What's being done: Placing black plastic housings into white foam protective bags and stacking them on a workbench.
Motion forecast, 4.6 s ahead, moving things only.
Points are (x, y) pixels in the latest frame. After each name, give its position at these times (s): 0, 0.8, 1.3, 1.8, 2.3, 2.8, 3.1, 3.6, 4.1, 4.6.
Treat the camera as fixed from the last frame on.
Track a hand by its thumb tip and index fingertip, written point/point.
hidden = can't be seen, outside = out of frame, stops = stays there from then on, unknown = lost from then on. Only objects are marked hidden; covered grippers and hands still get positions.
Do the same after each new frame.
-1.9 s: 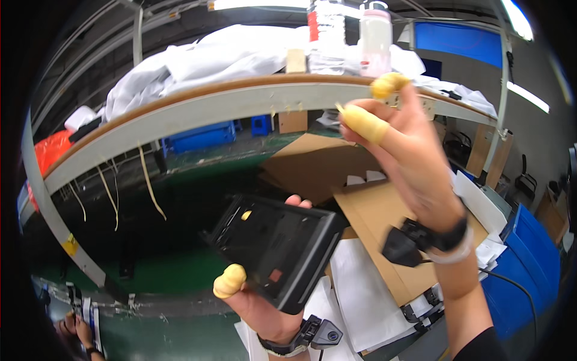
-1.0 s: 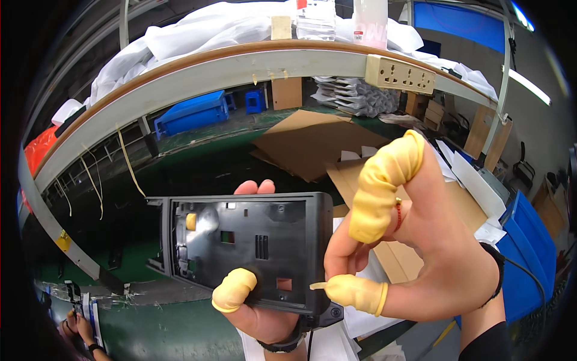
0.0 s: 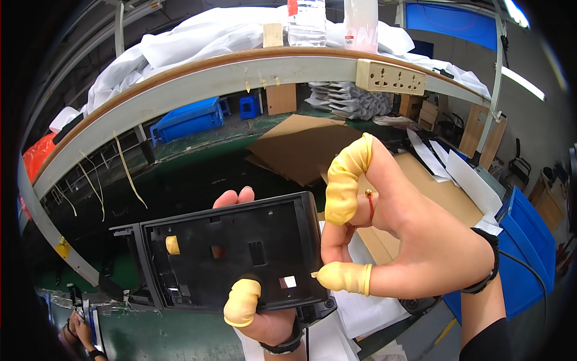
black plastic housing: (230, 255) (290, 238) (306, 222) (204, 240) (253, 239) (263, 357) (230, 358) outside outside outside
white foam bag: hidden hidden hidden (297, 334) (297, 334) (297, 334) (297, 334) (289, 343) (296, 340) (289, 338)
small strip of yellowish tape: (315, 274) hidden hidden hidden (238, 314) hidden hidden hidden hidden hidden
left hand: (232, 293)/(200, 205) (235, 241)/(283, 192) (271, 258)/(292, 221) (169, 237)/(217, 206) (204, 199)/(280, 194) outside/(262, 353) outside/(238, 346) outside outside outside
right hand: (327, 286)/(333, 198) (348, 290)/(350, 293) (351, 323)/(323, 312) outside/(304, 349) outside outside/(313, 358) outside/(310, 360) outside outside/(314, 358) outside/(311, 356)

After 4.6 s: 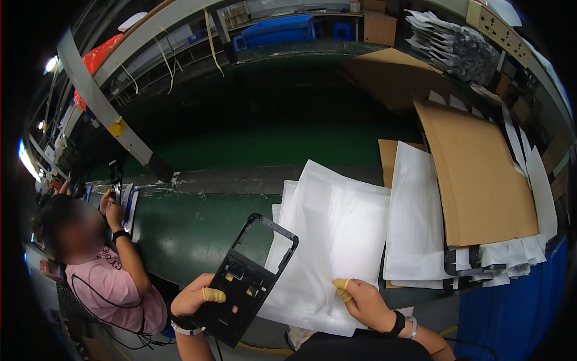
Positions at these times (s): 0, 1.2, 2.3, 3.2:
black plastic housing: (246, 280) (245, 283) (265, 269) (271, 281)
white foam bag: (326, 253) (326, 245) (335, 250) (339, 249)
left hand: (220, 298)/(237, 290) (200, 296)/(223, 291) (257, 268)/(275, 255) (284, 242)/(295, 248)
right hand: (342, 295)/(336, 283) (343, 297)/(338, 286) (343, 298)/(341, 293) (344, 308)/(338, 312)

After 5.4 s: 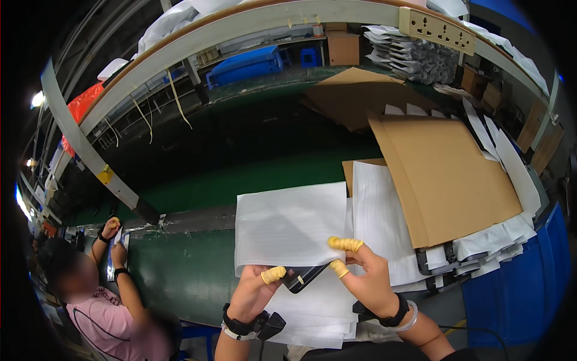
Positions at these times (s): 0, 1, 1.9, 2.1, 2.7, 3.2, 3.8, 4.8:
white foam bag: (290, 227) (275, 258) (254, 280) (281, 267) (315, 254) (352, 242) (126, 0) (176, 15)
left hand: (278, 269)/(280, 250) (261, 285)/(280, 271) (231, 280)/(244, 270) (227, 276)/(239, 268) (306, 317)/(306, 300) (297, 312)/(289, 296) (124, 38)/(119, 22) (213, 12)/(212, 12)
right hand: (331, 264)/(337, 245) (321, 320)/(313, 320) (349, 303)/(345, 272) (326, 320)/(318, 302) (325, 312)/(320, 286) (333, 314)/(325, 296) (326, 314)/(317, 291) unknown

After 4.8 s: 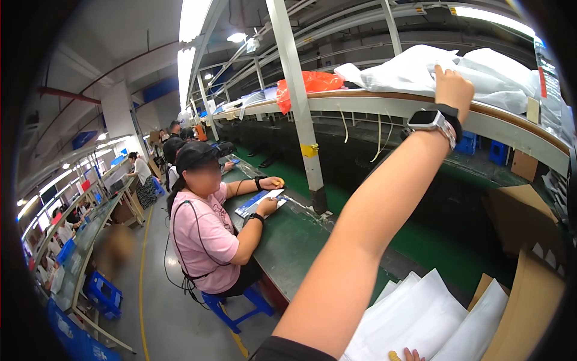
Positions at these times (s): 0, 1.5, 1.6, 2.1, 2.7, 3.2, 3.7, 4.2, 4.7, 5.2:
white foam bag: (422, 74) (407, 69) (397, 60) (394, 66) stops
white foam bag: hidden hidden hidden hidden hidden (515, 305) (424, 336) (409, 335) (412, 326) (412, 326)
black plastic housing: hidden hidden hidden hidden hidden hidden (406, 315) (419, 332) (419, 306) (440, 296)
left hand: (451, 92)/(450, 90) (402, 81)/(390, 73) (395, 75)/(381, 63) unknown

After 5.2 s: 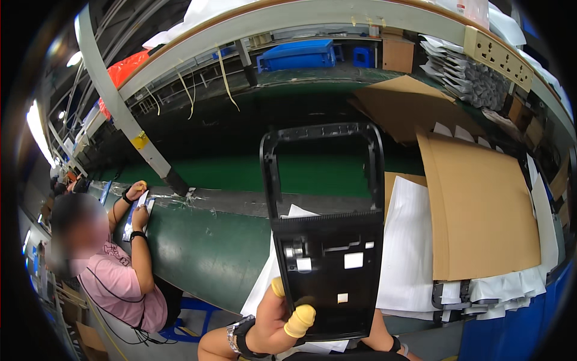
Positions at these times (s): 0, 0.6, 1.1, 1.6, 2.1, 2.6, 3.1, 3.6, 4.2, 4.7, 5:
black plastic housing: (325, 236) (310, 227) (296, 228) (262, 209) hidden hidden hidden (250, 158) stops
white foam bag: (545, 217) (545, 217) (545, 217) (545, 217) (545, 217) (545, 217) (544, 235) (538, 241) (539, 230) (325, 286) (333, 284)
left hand: (311, 309)/(307, 268) (266, 217)/(293, 210) (262, 232)/(281, 208) (253, 238)/(273, 268) (296, 147)/(284, 134) (520, 212)/(530, 194) (530, 243)/(538, 238) (527, 260)/(537, 242) (529, 254)/(521, 225) (316, 265)/(319, 266) (323, 268)/(310, 248)
right hand: (347, 315)/(349, 309) (348, 316)/(350, 310) (350, 317)/(348, 310) (349, 315)/(349, 307) (342, 314)/(337, 303) (338, 309)/(336, 297) (361, 311)/(358, 297) (342, 342)/(333, 329) (339, 319)/(336, 307) (340, 316)/(340, 302) (347, 313)/(345, 300)

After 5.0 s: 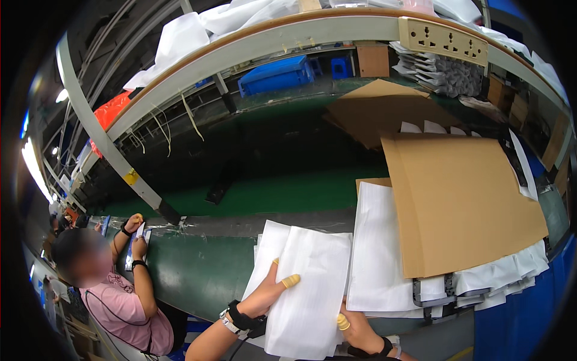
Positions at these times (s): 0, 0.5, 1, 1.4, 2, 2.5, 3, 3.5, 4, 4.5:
black plastic housing: hidden hidden hidden (217, 257) (251, 263) (275, 247) (280, 251) (225, 244) (266, 183) (300, 171)
left hand: (299, 276)/(291, 260) (254, 265)/(262, 252) (292, 291)/(291, 272) (217, 282)/(169, 249) (203, 227)/(218, 209) (222, 215)/(240, 209) (226, 217)/(241, 211) (214, 235)/(248, 225) (256, 173)/(251, 166) (326, 162)/(317, 152)
right hand: (332, 318)/(331, 306) (328, 314)/(338, 302) (329, 314)/(343, 290) (334, 313)/(343, 285) (330, 318)/(328, 302) (333, 316)/(331, 301) (334, 317)/(331, 304) (330, 317)/(328, 304) (330, 317)/(330, 307) (327, 314)/(322, 300)

